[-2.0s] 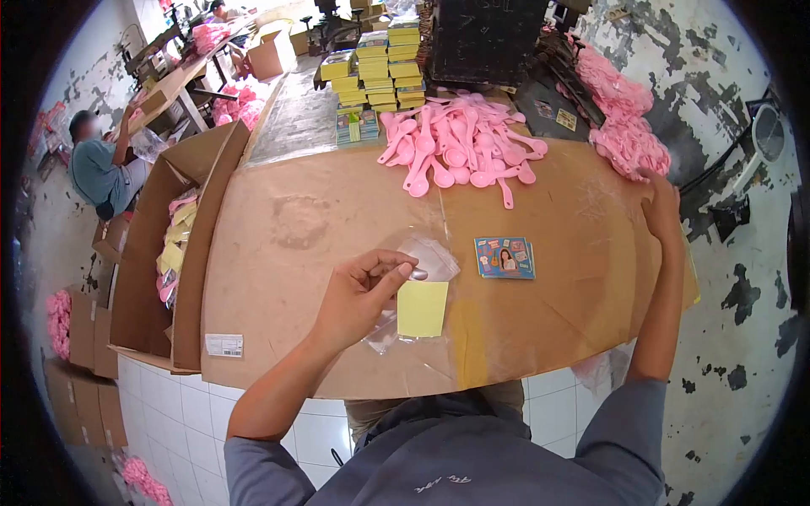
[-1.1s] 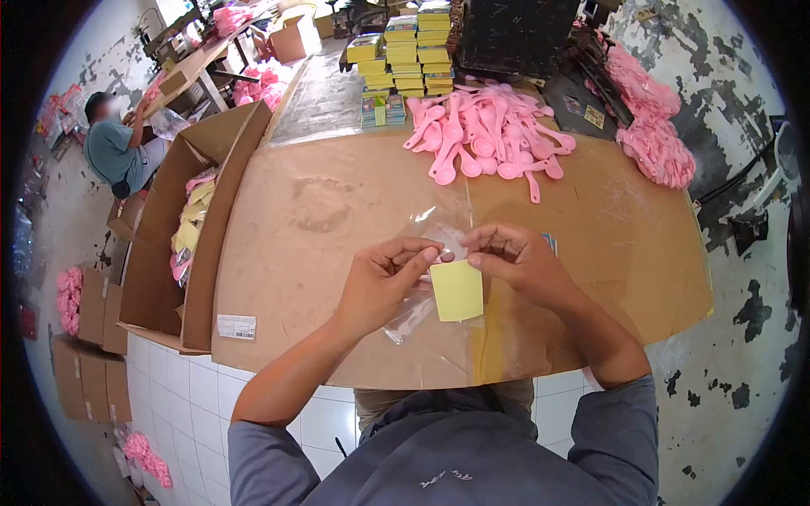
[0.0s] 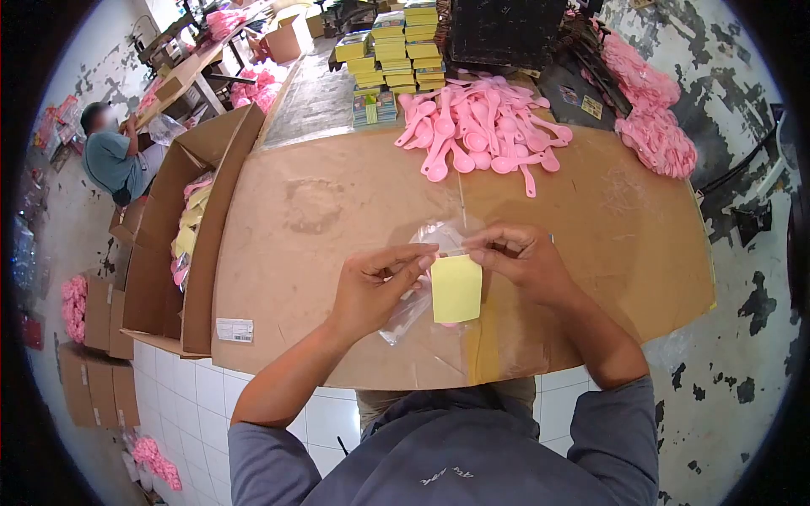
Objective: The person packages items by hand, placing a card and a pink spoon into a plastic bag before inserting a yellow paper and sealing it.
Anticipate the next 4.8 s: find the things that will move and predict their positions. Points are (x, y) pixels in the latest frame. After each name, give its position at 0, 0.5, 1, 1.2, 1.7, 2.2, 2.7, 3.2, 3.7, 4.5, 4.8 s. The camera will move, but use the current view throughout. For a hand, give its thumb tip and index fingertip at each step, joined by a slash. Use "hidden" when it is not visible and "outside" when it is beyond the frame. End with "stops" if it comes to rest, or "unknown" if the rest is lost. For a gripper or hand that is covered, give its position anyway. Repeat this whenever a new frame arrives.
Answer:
clear bag with yellow card and pink spoon: (456, 287) (458, 291) (459, 291) (456, 285) (442, 260) (183, 232) hidden hidden hidden hidden hidden
clear plastic bag: hidden hidden hidden hidden hidden (412, 282) (419, 280) (417, 281) (410, 281) (437, 291) (441, 290)
blue picture card with yellow back: (542, 242) (542, 242) (542, 242) (542, 242) (542, 242) (542, 242) (527, 248) (462, 303) (478, 236) (470, 268) (471, 268)
left hand: (424, 262)/(433, 250) (422, 261)/(433, 257) (425, 265)/(433, 253) (421, 263)/(430, 249) (415, 267)/(418, 251) (358, 225)/(357, 201) (408, 266)/(400, 251) (399, 253)/(400, 245) (413, 253)/(419, 255) (431, 280)/(435, 274) (437, 284)/(439, 280)
right hand: (475, 256)/(465, 248) (483, 260)/(470, 255) (479, 261)/(466, 244) (471, 278)/(458, 243) (486, 254)/(471, 233) (536, 241)/(533, 215) (545, 244)/(542, 226) (479, 287)/(471, 278) (496, 234)/(492, 222) (481, 262)/(472, 237) (476, 260)/(475, 230)

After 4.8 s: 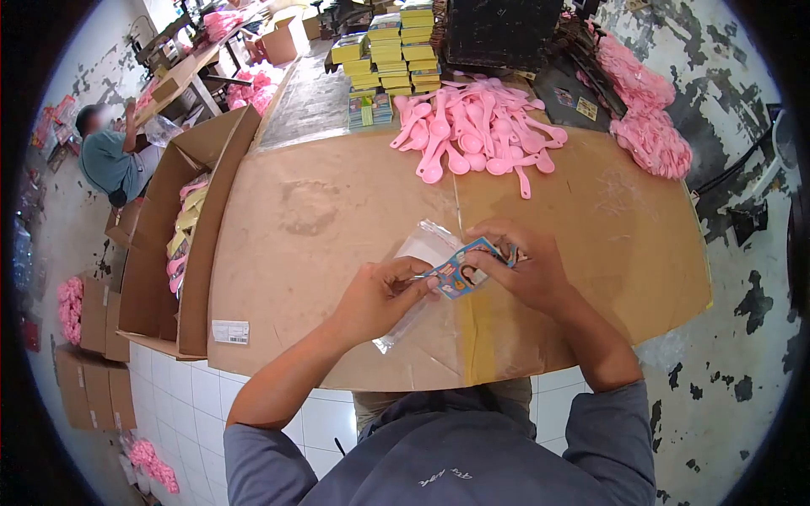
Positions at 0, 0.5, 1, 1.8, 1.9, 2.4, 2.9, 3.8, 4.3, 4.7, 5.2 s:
clear plastic bag: (437, 291) (416, 295) (413, 282) (416, 279) (415, 279) (412, 282) (414, 286) (428, 309) (468, 300) (452, 306) (429, 310)
blue picture card with yellow back: (466, 268) (429, 283) (416, 266) (420, 264) (419, 262) (415, 268) (411, 282) (424, 316) (451, 315) (439, 324) (420, 327)
pink plastic spoon: hidden hidden hidden (468, 215) (472, 219) (471, 225) (466, 224) (430, 303) (468, 303) (449, 321) (430, 338)
left hand: (432, 285)/(434, 281) (423, 271)/(428, 263) (411, 253)/(416, 242) (409, 253)/(417, 243) (409, 253)/(415, 244) (409, 255)/(415, 243) (412, 256)/(421, 245) (433, 283)/(447, 271) (433, 290)/(441, 248) (441, 293)/(445, 252) (427, 273)/(433, 244)
right hand: (471, 261)/(470, 231) (457, 277)/(454, 267) (530, 176)/(524, 162) (504, 216)/(488, 214) (501, 220)/(486, 221) (500, 225)/(486, 228) (513, 220)/(495, 211) (466, 277)/(432, 265) (485, 280)/(471, 272) (460, 280)/(453, 259) (456, 259)/(450, 239)

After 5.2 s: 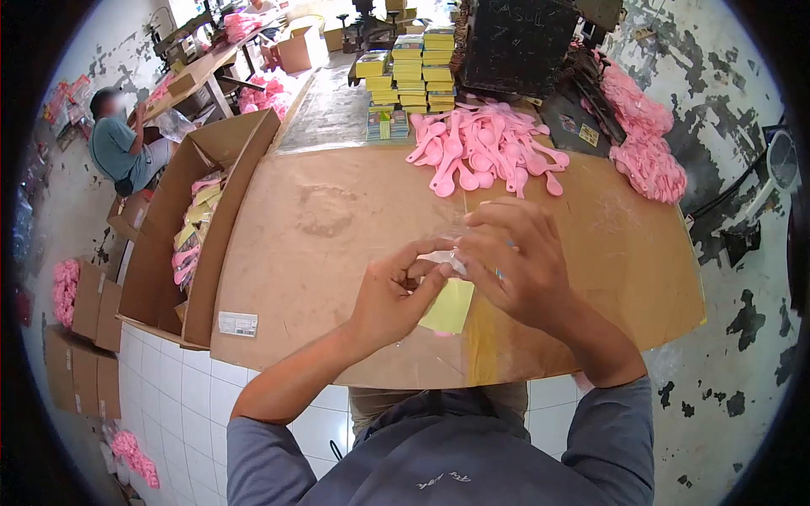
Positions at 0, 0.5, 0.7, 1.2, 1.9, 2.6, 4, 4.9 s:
clear plastic bag: (447, 301) (446, 317) (439, 309) (443, 300) (450, 285) (460, 292) hidden hidden
blue picture card with yellow back: (447, 306) (446, 321) (439, 312) (442, 302) (450, 287) (460, 294) hidden hidden
pink plastic spoon: (444, 330) (432, 349) (435, 341) (436, 331) (452, 316) (464, 325) hidden hidden
blue picture card with yellow back: (518, 251) (518, 251) (518, 251) (518, 251) hidden hidden (524, 260) (468, 286)
left hand: (442, 273)/(449, 247) (448, 291)/(451, 252) (441, 279)/(446, 248) (441, 272)/(450, 260) (431, 265)/(439, 256) (430, 271)/(441, 264) (420, 277)/(408, 257) (401, 257)/(402, 250)
right hand: (472, 257)/(469, 238) (479, 229)/(481, 214) (604, 258)/(606, 258) (655, 226)/(653, 211) (475, 261)/(468, 255) (483, 264)/(475, 262) (528, 261)/(528, 243) (471, 280)/(469, 269)

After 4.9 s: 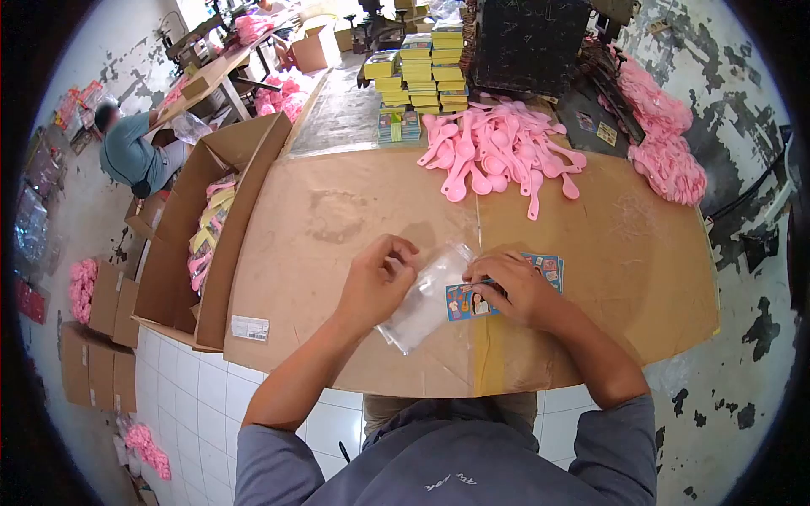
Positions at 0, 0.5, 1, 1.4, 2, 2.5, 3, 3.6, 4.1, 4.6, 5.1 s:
clear plastic bag: (428, 297) (427, 300) (432, 299) (434, 303) (454, 307) (454, 306) (446, 300) (431, 312) (431, 313) (436, 321) (426, 338)
blue picture card with yellow back: (473, 300) (494, 266) (497, 269) (499, 269) (484, 292) (479, 297) (459, 284) (435, 307) (435, 307) (437, 324) (416, 350)
pink plastic spoon: hidden hidden hidden hidden hidden hidden hidden hidden (528, 218) (473, 278) (440, 327)
left hand: (409, 266)/(410, 258) (437, 276)/(439, 256) (444, 285)/(449, 272) (447, 289)/(449, 286) (448, 298)/(450, 289) (449, 293)/(450, 287) (444, 283)/(445, 272) (440, 277)/(440, 258) (442, 280)/(444, 262) (446, 289)/(456, 280) (448, 305)/(465, 289)
right hand: (480, 290)/(478, 279) (501, 258)/(500, 247) (503, 261)/(502, 248) (505, 260)/(504, 250) (495, 281)/(486, 273) (491, 288)/(483, 277) (486, 284)/(484, 260) (559, 183)/(554, 162) (541, 227)/(530, 213) (499, 270)/(460, 255) (474, 298)/(451, 277)

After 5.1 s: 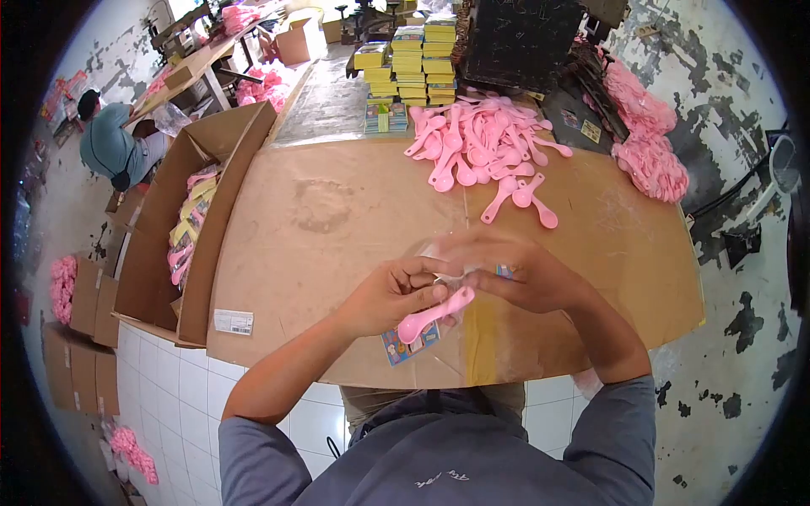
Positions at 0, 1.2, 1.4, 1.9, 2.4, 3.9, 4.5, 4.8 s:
clear plastic bag: (420, 326) (428, 323) (429, 327) (429, 301) (437, 300) (453, 292) stops
blue picture card with yellow back: (411, 339) (427, 334) (428, 336) (429, 311) (437, 310) (453, 300) stops
pink plastic spoon: (434, 315) (452, 300) (452, 299) (440, 284) (446, 280) (466, 272) (463, 268) (461, 267)
left hand: (442, 293)/(457, 277) (444, 291)/(438, 246) (448, 297)/(444, 248) (433, 276)/(438, 270) (436, 266)/(443, 257) (421, 266)/(431, 259) (427, 266)/(432, 258) (425, 262)/(428, 251)
right hand: (469, 285)/(447, 263) (452, 265)/(451, 243) (452, 254)/(452, 239) (632, 201)/(627, 187) (502, 263)/(493, 236) (480, 263)/(470, 255) stops

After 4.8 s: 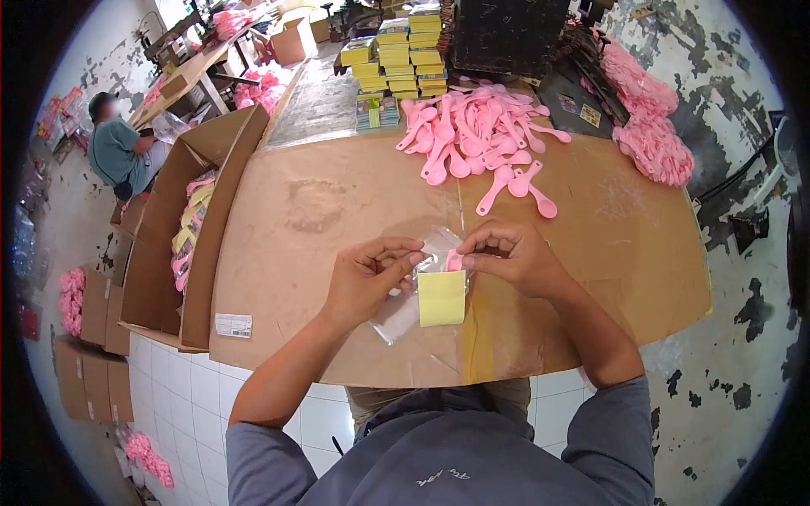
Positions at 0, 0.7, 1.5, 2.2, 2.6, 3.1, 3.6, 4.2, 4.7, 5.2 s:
clear plastic bag: (442, 288) (434, 268) hidden hidden hidden hidden hidden hidden hidden hidden
blue picture card with yellow back: (442, 299) (437, 278) hidden hidden hidden hidden hidden hidden hidden hidden
pink plastic spoon: (453, 263) (443, 236) hidden hidden hidden hidden hidden hidden hidden hidden
clear plastic bag: hidden hidden (421, 284) (417, 283) (403, 279) (417, 291) (414, 307) (421, 296) (430, 306) (428, 307)
blue picture card with yellow back: hidden hidden (521, 250) (491, 265) (468, 247) (461, 264) (425, 298) (428, 288) (436, 301) (434, 302)
pink plastic spoon: (542, 200) (542, 200) (542, 200) (542, 200) (542, 200) (542, 200) (542, 200) (551, 188) (479, 240) (474, 243)
left hand: (415, 259)/(419, 247) (421, 274)/(419, 267) (414, 262)/(405, 253) (421, 257)/(412, 249) (410, 240)/(400, 210) (433, 272)/(424, 217) (435, 279)/(435, 233) (437, 270)/(439, 232) (441, 282)/(450, 260) (444, 280)/(450, 261)
right hand: (468, 262)/(458, 249) (471, 263)/(456, 235) (528, 243)/(528, 233) (472, 274)/(468, 266) (484, 250)/(475, 237) (477, 252)/(468, 222) (470, 261)/(469, 252) (549, 206)/(550, 178) (485, 231)/(500, 188) (480, 237)/(495, 193)

